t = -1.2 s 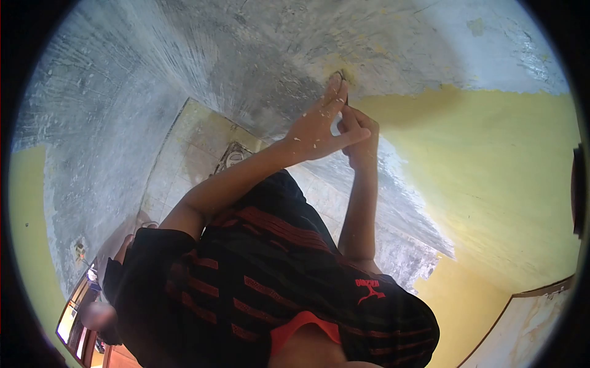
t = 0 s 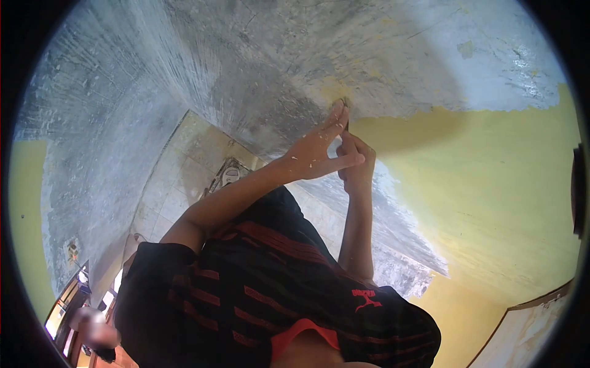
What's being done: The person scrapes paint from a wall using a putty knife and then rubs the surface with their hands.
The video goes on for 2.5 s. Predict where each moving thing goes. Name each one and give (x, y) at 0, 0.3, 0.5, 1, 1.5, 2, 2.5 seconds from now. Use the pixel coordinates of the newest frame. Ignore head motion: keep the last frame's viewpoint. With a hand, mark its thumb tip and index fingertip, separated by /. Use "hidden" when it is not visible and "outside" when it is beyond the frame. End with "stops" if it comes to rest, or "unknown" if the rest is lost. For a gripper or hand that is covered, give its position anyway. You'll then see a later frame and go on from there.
metal putty knife: (346, 120) (347, 118) (346, 116) (339, 100) (342, 96) (353, 120) (350, 130)
left hand: (357, 160)/(341, 110) (358, 159)/(344, 108) (358, 159)/(343, 102) (354, 148)/(338, 90) (355, 143)/(339, 84) (358, 163)/(351, 107) unknown
right hand: (345, 132)/(334, 139) (345, 132)/(335, 141) (346, 129)/(335, 139) (339, 114)/(329, 122) (341, 114)/(332, 126) (349, 135)/(337, 144) (348, 139)/(339, 148)

